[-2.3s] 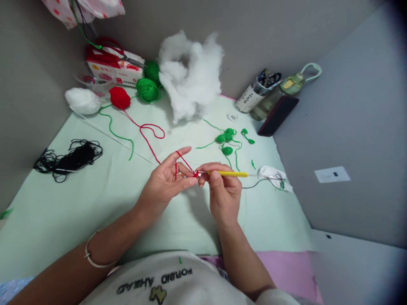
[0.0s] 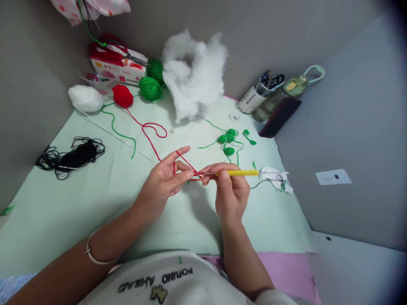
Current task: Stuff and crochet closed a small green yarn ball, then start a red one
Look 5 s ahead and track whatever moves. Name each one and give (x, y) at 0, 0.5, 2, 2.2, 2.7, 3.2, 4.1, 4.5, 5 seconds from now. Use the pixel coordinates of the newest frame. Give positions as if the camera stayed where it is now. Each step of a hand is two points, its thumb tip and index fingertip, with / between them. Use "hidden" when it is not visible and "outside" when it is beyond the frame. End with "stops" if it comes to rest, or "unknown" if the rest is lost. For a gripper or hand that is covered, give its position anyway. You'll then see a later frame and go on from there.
left hand: (197, 170)/(190, 148) (197, 169)/(197, 156) (197, 169)/(197, 156) (195, 169)/(197, 159) (196, 170)/(197, 157) (198, 173)/(199, 160) (201, 173)/(201, 163) (199, 171)/(197, 159) (199, 173)/(194, 153)
right hand: (223, 170)/(211, 173) (222, 171)/(211, 171) (220, 171)/(212, 171) (224, 167)/(215, 169) (223, 167)/(215, 169) (221, 168)/(212, 169) (215, 168)/(207, 167) (217, 168)/(208, 168) (222, 169)/(213, 171)

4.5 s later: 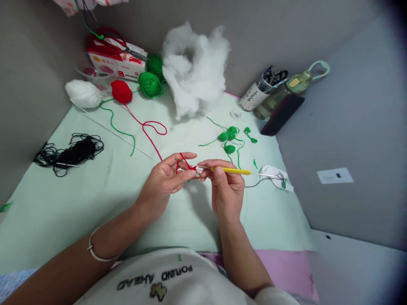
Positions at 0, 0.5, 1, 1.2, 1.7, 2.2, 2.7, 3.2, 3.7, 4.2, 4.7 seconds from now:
yellow crochet hook: (233, 170) (239, 169) (240, 171) (239, 172) (232, 172) (236, 171) (240, 178) (236, 165) (242, 175) (250, 177) (243, 177)
small red crochet piece with yarn: (194, 169) (194, 170) (194, 171) (194, 172) (194, 169) (192, 166) (196, 168) (206, 172) (197, 181) (203, 173) (200, 170)
left hand: (199, 168)/(197, 157) (199, 171)/(194, 151) (201, 172)/(192, 147) (201, 173)/(192, 147) (200, 173)/(190, 148) (196, 167)/(185, 144) (200, 172)/(190, 148) (188, 163)/(187, 148) (178, 141)/(199, 150) (193, 155)/(207, 161) (202, 171)/(203, 154)
right hand: (217, 166)/(208, 166) (222, 166)/(214, 168) (220, 169)/(212, 172) (219, 170)/(210, 173) (216, 169)/(207, 168) (220, 166)/(211, 167) (219, 171)/(210, 168) (229, 161)/(218, 165) (227, 172)/(215, 175) (232, 172)/(222, 174) (223, 171)/(212, 170)

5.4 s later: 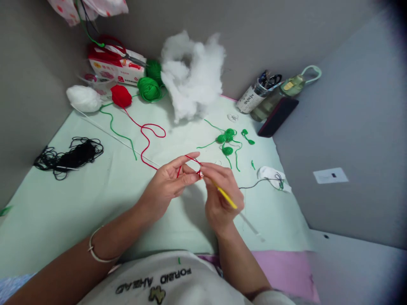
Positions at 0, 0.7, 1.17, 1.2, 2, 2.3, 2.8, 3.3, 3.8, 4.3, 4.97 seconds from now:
yellow crochet hook: (226, 197) (232, 186) (220, 198) (218, 202) (242, 177) (233, 179) (239, 180) (225, 186) (215, 190) (228, 201) (236, 179)
left hand: (202, 175)/(200, 154) (200, 173)/(201, 160) (198, 171)/(197, 155) (199, 171)/(198, 156) (194, 168)/(199, 158) (198, 172)/(202, 162) (194, 169)/(199, 161) (199, 173)/(195, 153) (200, 174)/(196, 151) (194, 168)/(195, 155) (194, 168)/(195, 157)
right hand: (207, 176)/(201, 169) (210, 175)/(200, 171) (207, 177)/(198, 172) (206, 178)/(196, 174) (220, 174)/(209, 171) (210, 172)/(200, 173) (219, 173)/(209, 171) (205, 176)/(196, 171) (203, 175)/(194, 171) (205, 184)/(195, 177) (216, 173)/(207, 171)

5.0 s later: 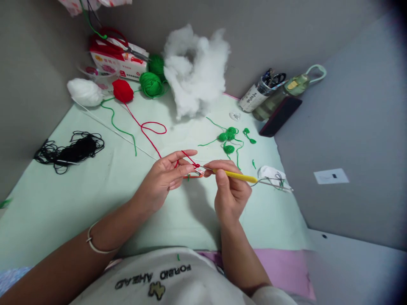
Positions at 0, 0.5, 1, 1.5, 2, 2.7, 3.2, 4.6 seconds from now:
yellow crochet hook: (240, 176) (233, 170) (219, 189) (240, 178) (236, 172) (241, 180) (236, 170) (241, 181)
right hand: (219, 170)/(210, 168) (215, 167)/(206, 166) (206, 174)/(197, 169) (216, 174)/(205, 169) (218, 168)/(207, 167) (219, 171)/(210, 167) (217, 166)/(208, 165) (216, 173)/(207, 169)

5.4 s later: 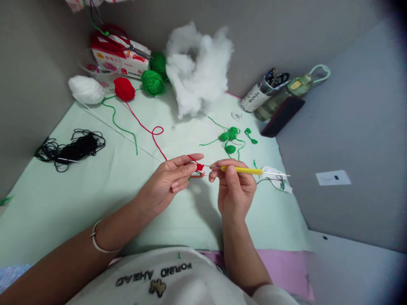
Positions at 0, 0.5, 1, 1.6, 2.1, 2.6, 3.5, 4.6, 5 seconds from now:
yellow crochet hook: (244, 170) (243, 167) (228, 185) (235, 188) (216, 198) (238, 176) (224, 187) (218, 198) (239, 173)
right hand: (228, 166)/(218, 166) (231, 163)/(221, 166) (207, 173)/(201, 169) (212, 173)/(208, 167) (206, 177)/(196, 172) (214, 170)/(206, 168) (206, 173)/(200, 168) (205, 180)/(195, 173) (222, 167)/(213, 166)

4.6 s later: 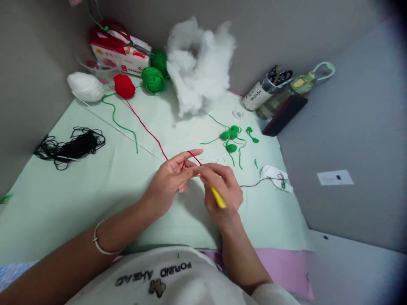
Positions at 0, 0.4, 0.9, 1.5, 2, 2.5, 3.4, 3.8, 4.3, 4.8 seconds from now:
yellow crochet hook: (218, 197) (240, 172) (250, 177) (244, 168) (241, 173) (243, 165) (231, 174) (230, 170) (231, 168) (229, 174)
small red crochet piece with yarn: (200, 167) (205, 168) (202, 166) (204, 168) (205, 170) (201, 169) (206, 167) (210, 169) (216, 166) (205, 167)
left hand: (202, 165)/(203, 152) (206, 168)/(210, 161) (202, 165)/(207, 158) (204, 168)/(208, 156) (206, 168)/(210, 158) (203, 166)/(207, 157) (206, 170)/(210, 156) (207, 175)/(214, 159) (206, 178)/(214, 163) (205, 168)/(204, 151)
right hand: (206, 179)/(195, 171) (223, 166)/(213, 164) (225, 169)/(217, 165) (229, 164)/(221, 164) (219, 167)/(210, 165) (228, 163)/(220, 163) (208, 167)/(211, 166) (213, 166)/(217, 168) (217, 163)/(222, 164) (207, 167)/(212, 166)

